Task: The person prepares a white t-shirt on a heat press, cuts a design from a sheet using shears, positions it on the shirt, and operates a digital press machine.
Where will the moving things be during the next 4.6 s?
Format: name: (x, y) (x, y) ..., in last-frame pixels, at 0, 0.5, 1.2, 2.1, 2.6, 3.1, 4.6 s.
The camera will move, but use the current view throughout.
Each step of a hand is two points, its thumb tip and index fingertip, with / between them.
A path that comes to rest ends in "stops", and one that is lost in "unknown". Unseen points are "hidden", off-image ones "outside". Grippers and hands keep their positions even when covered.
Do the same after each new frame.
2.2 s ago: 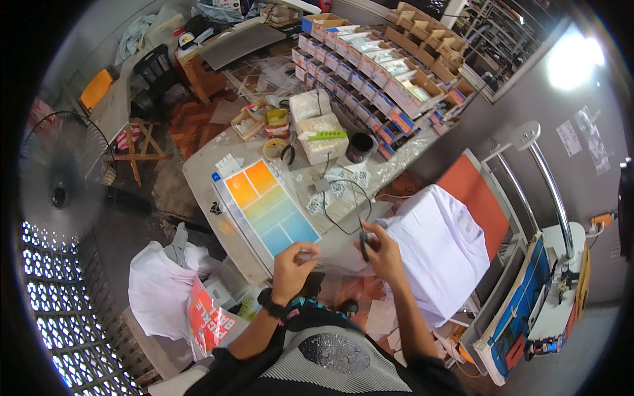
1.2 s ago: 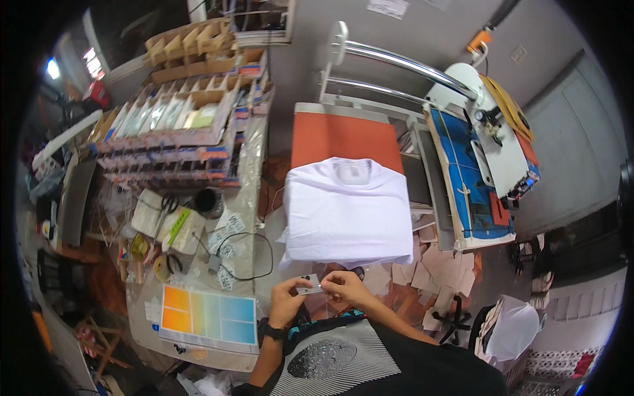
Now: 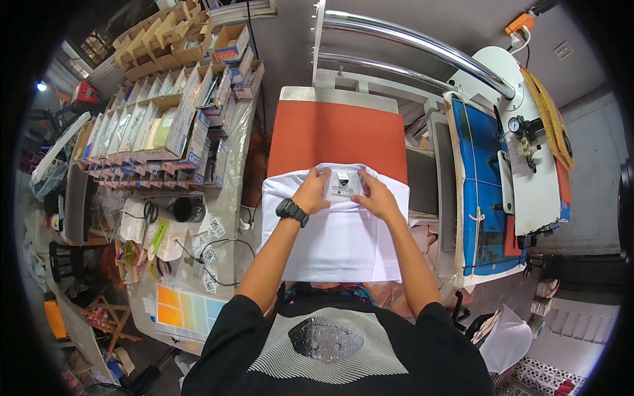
left hand: (328, 204)/(329, 170) (324, 204)/(324, 170) (323, 202)/(324, 167) (327, 204)/(326, 187) stops
right hand: (354, 202)/(360, 174) (355, 205)/(348, 171) (355, 205)/(350, 172) (341, 206)/(352, 190) (342, 208)/(352, 192) stops

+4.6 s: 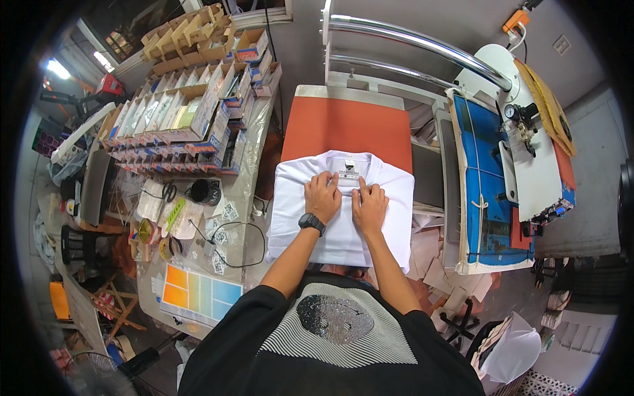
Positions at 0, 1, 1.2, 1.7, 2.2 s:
blue and white sliding heat press head: (513, 168) (513, 168) (509, 174) (508, 174) (492, 166)
left hand: (336, 190)/(338, 175) (280, 205)/(283, 194) (252, 253)/(254, 247) (288, 323)/(289, 321) (291, 315)/(290, 313)
right hand: (355, 192)/(362, 179) (527, 241)/(535, 237) (518, 233)/(524, 226) (512, 229)/(522, 223) (490, 223)/(502, 225)

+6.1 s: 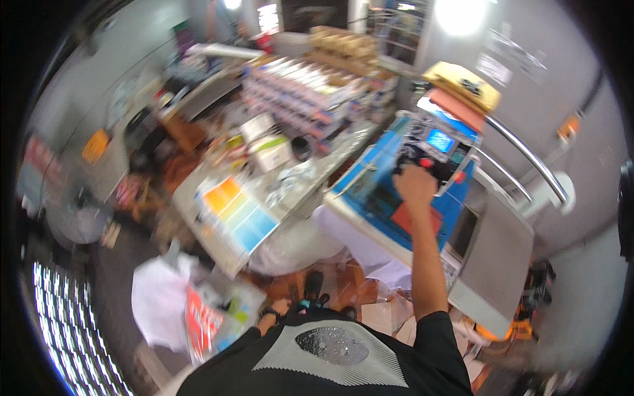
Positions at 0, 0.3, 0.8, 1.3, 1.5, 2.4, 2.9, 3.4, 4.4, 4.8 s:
orange-to-blue gradient transfer sheet: (238, 214) (238, 214) (238, 214) (238, 214) (241, 211) (276, 223) outside outside (554, 393) hidden
left hand: (294, 309)/(292, 307) (287, 324)/(283, 324) (282, 312)/(284, 312) (238, 237)/(230, 241) (236, 236)/(233, 237) (247, 250)/(249, 248) outside outside (549, 380)/(548, 375) (575, 358)/(577, 355)
right hand: (403, 176)/(408, 174) (400, 174)/(409, 169) (407, 176)/(419, 166) (417, 178)/(430, 172) (422, 179)/(433, 171) (347, 270)/(354, 258) outside/(411, 390) outside outside/(551, 395) unknown

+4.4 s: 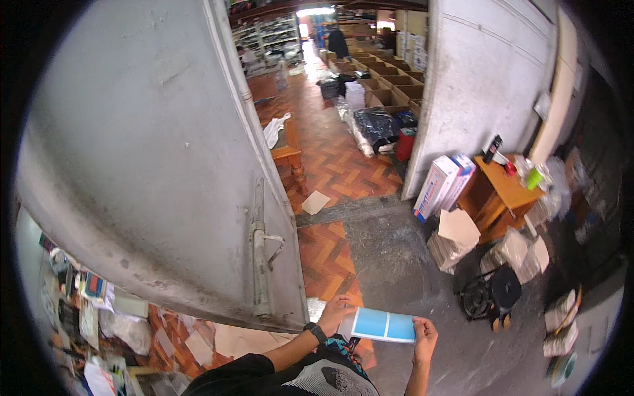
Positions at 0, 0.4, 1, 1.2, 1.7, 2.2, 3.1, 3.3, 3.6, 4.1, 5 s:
orange-to-blue gradient transfer sheet: (381, 325) (433, 225) (442, 160) (446, 158) (452, 161) (454, 161) (466, 162) (442, 179) (395, 252) (357, 387) outside
left hand: (353, 307)/(349, 300) (399, 226)/(402, 216) (412, 177)/(410, 179) (419, 175)/(418, 177) (425, 177)/(423, 179) (428, 178)/(426, 180) (405, 187)/(417, 188) (409, 222)/(415, 227) (400, 327)/(385, 339) outside outside
right hand: (418, 322)/(415, 320) (464, 238)/(462, 230) (459, 160)/(456, 160) (459, 158)/(457, 160) (461, 157)/(462, 159) (465, 158)/(464, 160) (489, 181)/(470, 188) (451, 196)/(423, 213) (399, 232)/(377, 235) (358, 354)/(356, 353) (137, 390)/(139, 389)

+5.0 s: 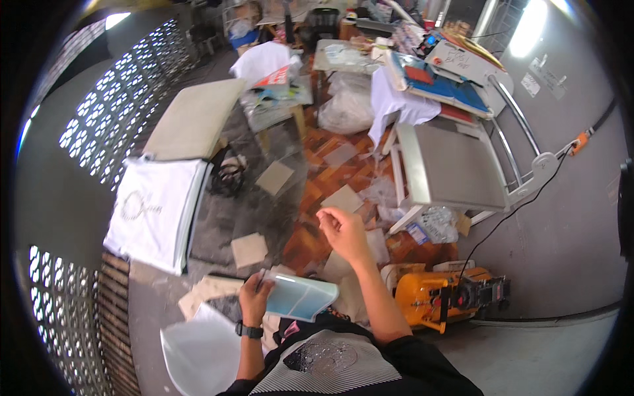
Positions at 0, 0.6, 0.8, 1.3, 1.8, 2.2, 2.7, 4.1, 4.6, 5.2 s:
white t-shirt: (394, 107) (394, 107) (394, 107) (394, 107) (394, 107) (394, 107) (394, 107) (398, 111) (400, 120) (397, 103)
blue and white sliding heat press head: (446, 74) (446, 74) (446, 76) (440, 82) (437, 80) (436, 80) (445, 86) (473, 126) stops
orange-to-blue gradient transfer sheet: (299, 296) (263, 145) (257, 127) (327, 32) (331, 71) (334, 61) (337, 31) (347, 54) stops
small red rubber pad: hidden hidden hidden hidden hidden hidden hidden hidden (432, 90) (368, 72)
left hand: (269, 282)/(267, 278) (244, 128)/(244, 130) (243, 111)/(243, 111) (313, 16)/(313, 16) (317, 68)/(316, 67) (324, 53)/(323, 53) (328, 31)/(326, 32) (417, 90)/(417, 92) (427, 90)/(430, 90) (371, 68)/(366, 68)
right hand: (319, 214)/(320, 214) (396, 56)/(398, 60) (415, 55)/(419, 58) (410, 57)/(417, 64) (411, 55)/(417, 64) (411, 57)/(417, 65) (417, 67)/(422, 72) (428, 114)/(434, 114) (430, 118)/(433, 116) (420, 106)/(423, 107)

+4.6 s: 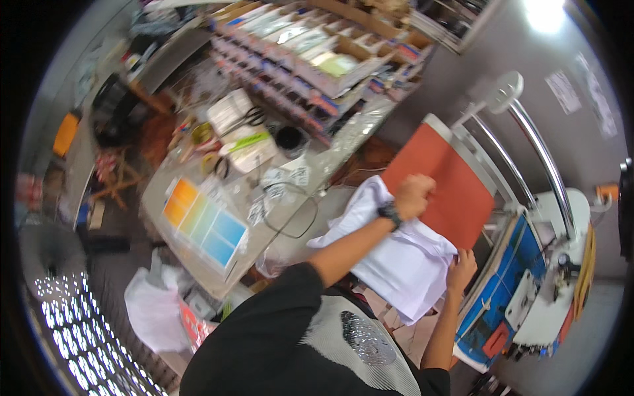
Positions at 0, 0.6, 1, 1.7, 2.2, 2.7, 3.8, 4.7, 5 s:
small neck label transfer: hidden hidden hidden hidden hidden hidden (453, 264) outside hidden
white t-shirt: (396, 257) (379, 250) (388, 254) (388, 254) (388, 254) (388, 254) (414, 264) (437, 360) (409, 340)
small red rubber pad: (428, 188) (243, 179) (242, 180) (239, 181) (237, 181) (241, 187) hidden (234, 313) (234, 313)
left hand: (423, 198)/(422, 186) (243, 173)/(234, 173) (240, 172)/(231, 162) (254, 171)/(246, 162) (242, 177)/(235, 172) (229, 182)/(226, 172) (378, 169)/(373, 167) (221, 303)/(215, 261) (254, 186)/(251, 162)
right hand: (453, 259)/(456, 251) (439, 264)/(442, 258) (502, 334)/(506, 330) (531, 350)/(532, 352) (509, 350)/(510, 351) (512, 354)/(513, 356) (510, 314)/(501, 319) outside (532, 380)/(527, 375)

